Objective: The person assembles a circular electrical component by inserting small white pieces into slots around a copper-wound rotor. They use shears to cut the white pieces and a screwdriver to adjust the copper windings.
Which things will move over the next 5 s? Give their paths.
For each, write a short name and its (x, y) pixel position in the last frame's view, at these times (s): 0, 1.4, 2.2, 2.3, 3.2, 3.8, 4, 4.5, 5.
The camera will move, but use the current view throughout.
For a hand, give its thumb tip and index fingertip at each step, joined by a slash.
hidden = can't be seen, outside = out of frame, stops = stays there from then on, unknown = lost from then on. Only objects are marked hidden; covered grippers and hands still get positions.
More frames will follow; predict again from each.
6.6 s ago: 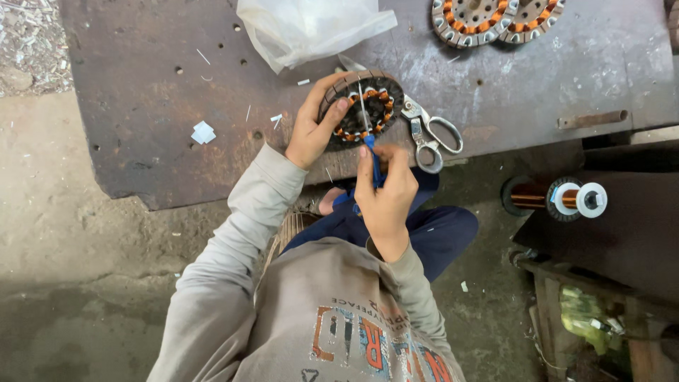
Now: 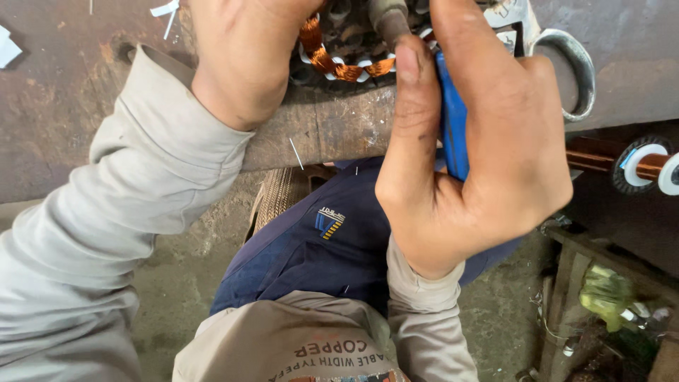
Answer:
copper-wound rotor with shaft: (355, 27) outside outside stops
blue-handled screwdriver: (448, 85) (581, 94) outside stops
large metal shears: (509, 15) (509, 15) (574, 26) (540, 64) (227, 201) (212, 172) (216, 168) (223, 160) (218, 171)
small white insulation piece: (4, 45) (4, 45) (4, 45) (4, 45) outside outside (25, 133) (126, 148) (136, 152)
left hand: outside/(308, 1) outside outside outside outside outside (15, 194)/outside (109, 189)/(89, 154) (129, 187)/(113, 158)
right hand: (421, 57)/(460, 13) (576, 99)/(603, 76) (536, 149)/(593, 106) (496, 172)/(542, 145) (209, 265)/(204, 217) (203, 247)/(208, 207) (201, 233)/(212, 203) (200, 208)/(224, 200) (194, 220)/(224, 201)

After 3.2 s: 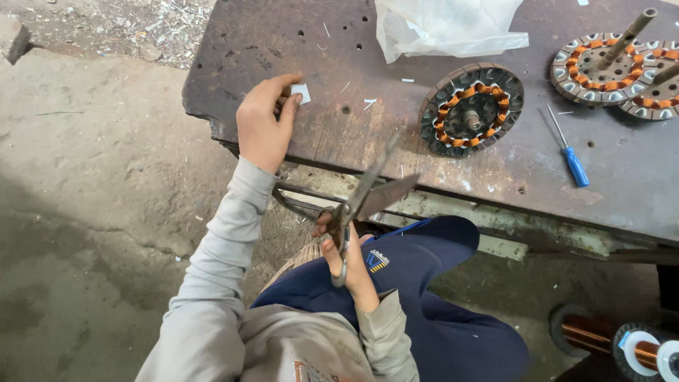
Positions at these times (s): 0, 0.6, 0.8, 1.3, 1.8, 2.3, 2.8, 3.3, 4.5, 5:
large metal shears: (348, 210) (339, 197) (340, 197) (343, 197) (339, 201) (347, 198) (409, 110) (392, 150) (379, 84) (379, 84)
small white insulation piece: (300, 93) (324, 112) (326, 129) (336, 155) (333, 161) (335, 164) (340, 165) (339, 149) (407, 210) (415, 201)
left hand: (296, 98)/(296, 82) (319, 127)/(320, 117) (327, 139)/(325, 120) (336, 160)/(338, 144) (336, 166)/(337, 153) (333, 172)/(333, 160) (334, 169)/(336, 154) (335, 154)/(336, 142) (406, 208)/(402, 206) (410, 200)/(403, 191)
right hand: (327, 240)/(325, 220) (319, 236)/(321, 222) (318, 229)/(324, 220) (318, 219)/(331, 221) (314, 223)/(334, 219) (330, 213)/(347, 223) (398, 160)/(423, 148) (376, 197)/(403, 189) (419, 210)/(421, 204) (424, 219)/(434, 200)

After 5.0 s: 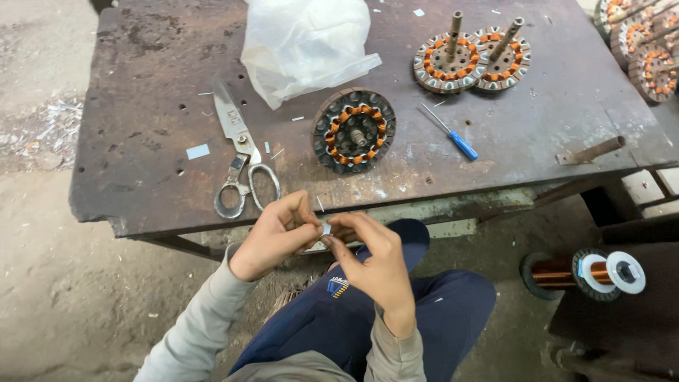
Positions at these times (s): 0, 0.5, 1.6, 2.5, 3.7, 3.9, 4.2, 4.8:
copper-wound rotor with shaft: (354, 132) (354, 132) (354, 132) (354, 132) (354, 132) (354, 132) (353, 136) (404, 140)
small white insulation piece: (325, 228) (327, 193) (329, 192) hidden (333, 193) (341, 180) (345, 108) (408, 140)
left hand: (317, 230)/(307, 225) (321, 205)/(322, 190) (324, 201)/(322, 188) (321, 203)/(324, 187) (326, 200)/(328, 189) (325, 179)/(319, 153) (347, 136)/(341, 96) (382, 158)/(404, 117)
right hand: (333, 244)/(333, 223) (336, 204)/(334, 189) (330, 199)/(338, 186) (332, 195)/(335, 188) (334, 199)/(340, 185) (346, 182)/(351, 174) (348, 116)/(353, 105) (407, 147)/(416, 133)

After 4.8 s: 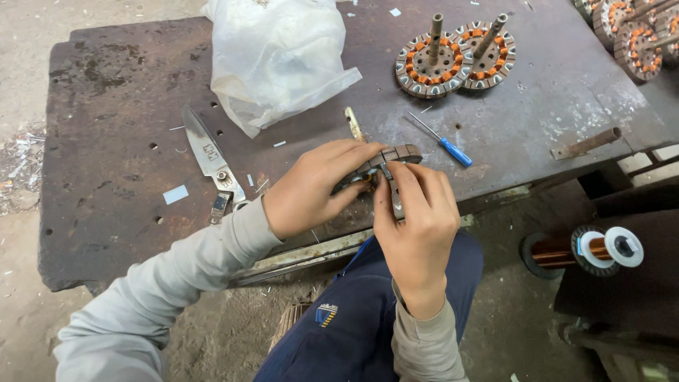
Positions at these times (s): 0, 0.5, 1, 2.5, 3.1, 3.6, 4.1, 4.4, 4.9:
copper-wound rotor with shaft: (380, 166) (373, 171) (376, 171) (371, 164) (352, 146) (357, 148) (353, 140) stops
large metal shears: (223, 177) (223, 177) (223, 177) (223, 177) (223, 177) (223, 177) (223, 177) (227, 202) (284, 263)
small white insulation piece: (384, 171) (385, 173) (383, 175) (372, 163) hidden hidden hidden hidden hidden
small white insulation piece: (175, 194) (175, 194) (175, 194) (175, 194) (175, 194) (171, 196) (166, 198) (189, 234) (199, 264)
left hand: (357, 188)/(376, 145) (377, 192)/(378, 151) (373, 184)/(374, 156) (361, 171)/(353, 142) (342, 143)/(330, 115) (220, 166)/(204, 148) (160, 215)/(161, 201) (196, 266)/(181, 242) (190, 278)/(183, 269)
right hand: (384, 178)/(391, 164) (383, 181)/(404, 151) (384, 174)/(398, 158) (383, 167)/(413, 134) (373, 158)/(397, 121) (375, 165)/(401, 128) (215, 292)/(210, 255) (224, 299)/(223, 268) (261, 305)/(285, 286)

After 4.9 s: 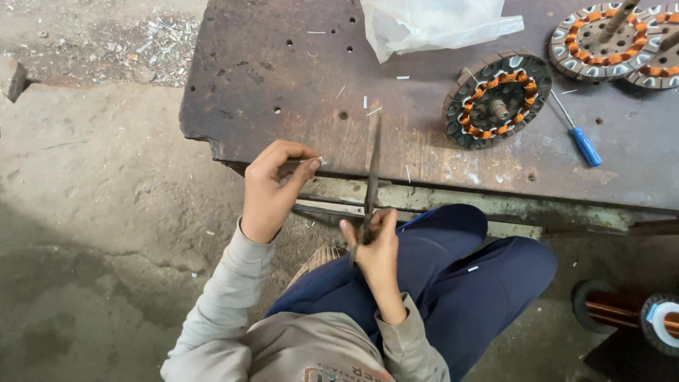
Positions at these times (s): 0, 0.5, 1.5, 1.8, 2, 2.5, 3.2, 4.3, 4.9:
copper-wound rotor with shaft: (496, 100) (496, 100) (496, 100) (496, 100) (496, 100) (496, 100) (496, 100) (521, 115) (562, 141)
large metal shears: (369, 202) (366, 203) (367, 210) (369, 208) (371, 202) (365, 128) (353, 113) stops
small white insulation piece: (319, 161) (361, 169) (379, 171) (374, 178) (372, 175) (324, 162) (393, 186) (528, 91) (567, 141)
left hand: (317, 165)/(315, 155) (361, 174)/(361, 156) (372, 176)/(375, 164) (374, 184)/(377, 171) (370, 181)/(370, 169) (322, 168)/(318, 152) (381, 191)/(385, 178) (506, 115)/(521, 76) (536, 144)/(587, 113)
right hand: (344, 223)/(371, 217) (339, 235)/(352, 220) (356, 216)/(372, 219) (358, 217)/(369, 221) (361, 215)/(378, 226) (380, 179)/(402, 152) (404, 188)/(404, 176) (531, 96)/(544, 85) (573, 141)/(592, 135)

